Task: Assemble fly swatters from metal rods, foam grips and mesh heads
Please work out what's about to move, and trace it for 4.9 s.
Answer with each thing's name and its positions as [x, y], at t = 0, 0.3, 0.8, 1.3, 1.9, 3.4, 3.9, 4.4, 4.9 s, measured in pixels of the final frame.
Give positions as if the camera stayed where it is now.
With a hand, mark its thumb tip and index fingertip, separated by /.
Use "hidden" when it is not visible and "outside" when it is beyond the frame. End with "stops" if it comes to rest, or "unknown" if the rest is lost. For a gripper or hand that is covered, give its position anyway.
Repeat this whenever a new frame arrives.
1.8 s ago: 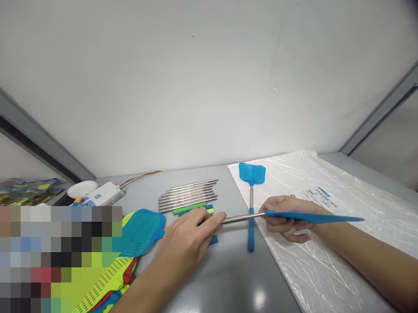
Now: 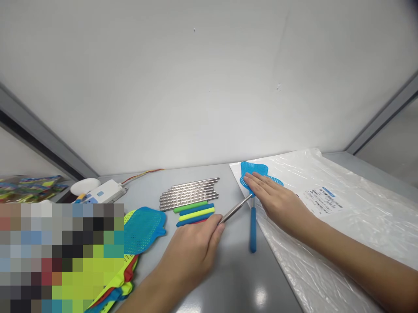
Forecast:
blue mesh swatter head: [269, 182] [270, 183] [272, 186] [274, 187] [274, 188] [254, 166] [272, 180] [268, 183] [277, 170]
telescopic rod with blue grip: [224, 219] [225, 221] [225, 221] [223, 221] [223, 219] [222, 230] [237, 245] [233, 249] [237, 236]
left hand: [221, 227]/[224, 223] [222, 230]/[224, 221] [222, 230]/[223, 218] [220, 230]/[221, 216] [217, 230]/[220, 214] [228, 229]/[230, 239] [240, 245]/[247, 254] [242, 246]/[243, 262] [236, 235]/[237, 265]
right hand: [265, 194]/[243, 180] [269, 193]/[247, 181] [274, 197]/[251, 184] [270, 198]/[250, 186] [267, 199]/[249, 187] [296, 165]/[284, 156] [259, 191]/[274, 204] [250, 208]/[248, 225] [260, 187]/[257, 199]

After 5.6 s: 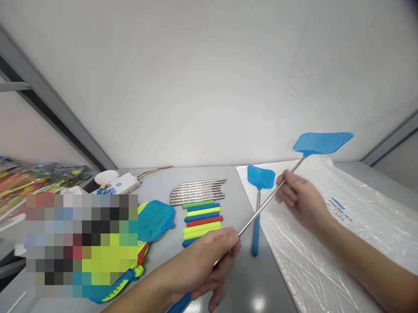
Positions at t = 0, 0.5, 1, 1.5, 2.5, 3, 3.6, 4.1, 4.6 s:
blue mesh swatter head: [321, 143] [343, 136] [371, 111] [402, 96] outside outside [383, 155] [330, 186] [294, 166]
telescopic rod with blue grip: [240, 234] [250, 230] [259, 222] [264, 211] [274, 202] [278, 207] [259, 220] [240, 244] [227, 227]
assembled blue fly swatter: [257, 207] [257, 207] [257, 207] [257, 207] [257, 207] [257, 207] [257, 207] [254, 222] [252, 222]
left hand: [238, 234]/[236, 257] [241, 241]/[242, 263] [239, 240]/[236, 266] [235, 236]/[225, 260] [225, 232]/[224, 254] [224, 239]/[219, 262] [226, 242]/[224, 269] [240, 249]/[238, 274] [226, 227]/[225, 254]
right hand: [285, 174]/[276, 187] [253, 221]/[253, 246] [285, 184]/[279, 195] [300, 164]/[291, 178] [308, 167]/[299, 181] [332, 163]/[322, 165] [333, 160]/[307, 163] [274, 200]/[242, 208] [301, 166]/[305, 183]

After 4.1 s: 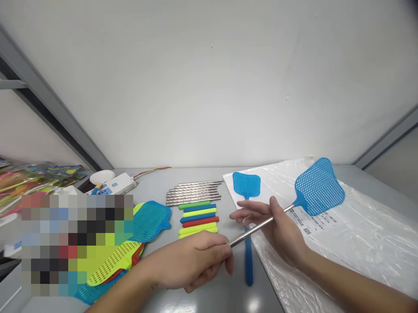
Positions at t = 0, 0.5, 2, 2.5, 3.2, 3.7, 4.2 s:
blue mesh swatter head: [319, 187] [288, 168] [252, 183] [265, 182] [265, 184] [265, 188] [265, 188]
telescopic rod with blue grip: [234, 243] [222, 227] [249, 234] [251, 227] stops
assembled blue fly swatter: [248, 223] [246, 222] [239, 217] stops
blue foam grip: [191, 242] [191, 242] [191, 242] [191, 242] [191, 242] [205, 245] [202, 269]
left hand: [234, 249]/[232, 274] [221, 227]/[220, 254] [245, 243]/[242, 248] [254, 266]/[246, 233] [256, 276]/[243, 242] [193, 265]/[187, 263] [195, 282]/[181, 272]
right hand: [268, 200]/[237, 209] [294, 167]/[298, 184] [253, 219]/[247, 207] [256, 215]/[256, 206] [256, 216]/[255, 208] [243, 218]/[241, 214] [189, 186]/[191, 188]

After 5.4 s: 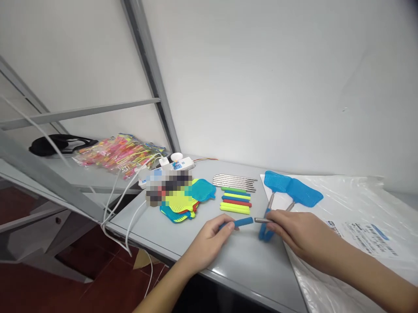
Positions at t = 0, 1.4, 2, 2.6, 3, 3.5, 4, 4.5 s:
blue foam grip: [239, 223] [228, 238] [227, 239] [227, 241] hidden hidden hidden hidden
telescopic metal rod: [266, 221] [249, 243] [256, 246] [253, 241] [193, 211] [196, 207] [207, 183] [231, 201]
blue mesh swatter head: [201, 190] [201, 190] [201, 190] [201, 190] [201, 190] [196, 191] [207, 144] [267, 168]
left hand: [234, 223]/[237, 230] [221, 239]/[225, 244] [220, 240]/[221, 249] [222, 243]/[221, 253] [191, 221]/[198, 230] [194, 214]/[197, 227] [206, 185]/[209, 201] [230, 208]/[231, 221]
right hand: [269, 225]/[269, 229] [246, 247]/[244, 226] [261, 247]/[275, 259] [253, 244]/[267, 252] [207, 203]/[205, 180] [203, 200]/[197, 195] [214, 146]/[215, 149] [257, 179]/[264, 200]

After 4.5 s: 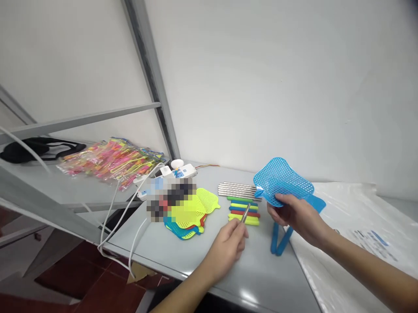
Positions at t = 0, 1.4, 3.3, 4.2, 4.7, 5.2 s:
telescopic metal rod: [245, 216] [256, 224] hidden [275, 207] [302, 250] [352, 275]
blue mesh swatter head: [282, 182] [287, 202] [290, 222] [306, 178] [349, 225] outside
left hand: [245, 224]/[246, 237] [254, 236]/[255, 249] unknown
right hand: [274, 194]/[283, 217] [283, 214]/[290, 230] [281, 228]/[289, 254] [295, 189]/[303, 208] [321, 234]/[320, 247] outside

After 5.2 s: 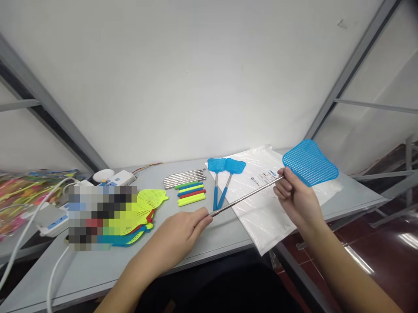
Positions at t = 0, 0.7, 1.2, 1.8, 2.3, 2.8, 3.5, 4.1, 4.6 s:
blue foam grip: hidden [134, 278] [143, 269] [146, 258] [135, 242] [146, 249] [175, 227] [192, 230] [162, 227]
telescopic metal rod: [245, 197] [245, 209] [255, 212] [238, 186] [245, 180] [260, 182] [260, 182] [264, 182] [244, 192]
blue mesh swatter head: [310, 163] [315, 169] [319, 177] [274, 140] hidden hidden hidden [313, 136] [323, 152]
left hand: [212, 217]/[206, 231] [206, 237]/[197, 249] [211, 239]/[199, 248] [199, 223]/[191, 234] [194, 217]/[182, 230] [202, 221]/[193, 230] [181, 229]/[174, 233] [195, 232]/[192, 233] [164, 233]/[164, 228]
right hand: [283, 170]/[277, 176] [266, 191]/[259, 201] [240, 216]/[234, 218] [220, 194]/[217, 199] [246, 171]/[245, 186] [227, 197]/[222, 204] [264, 176]/[261, 182] [240, 193]/[237, 202] [298, 164]/[293, 168]

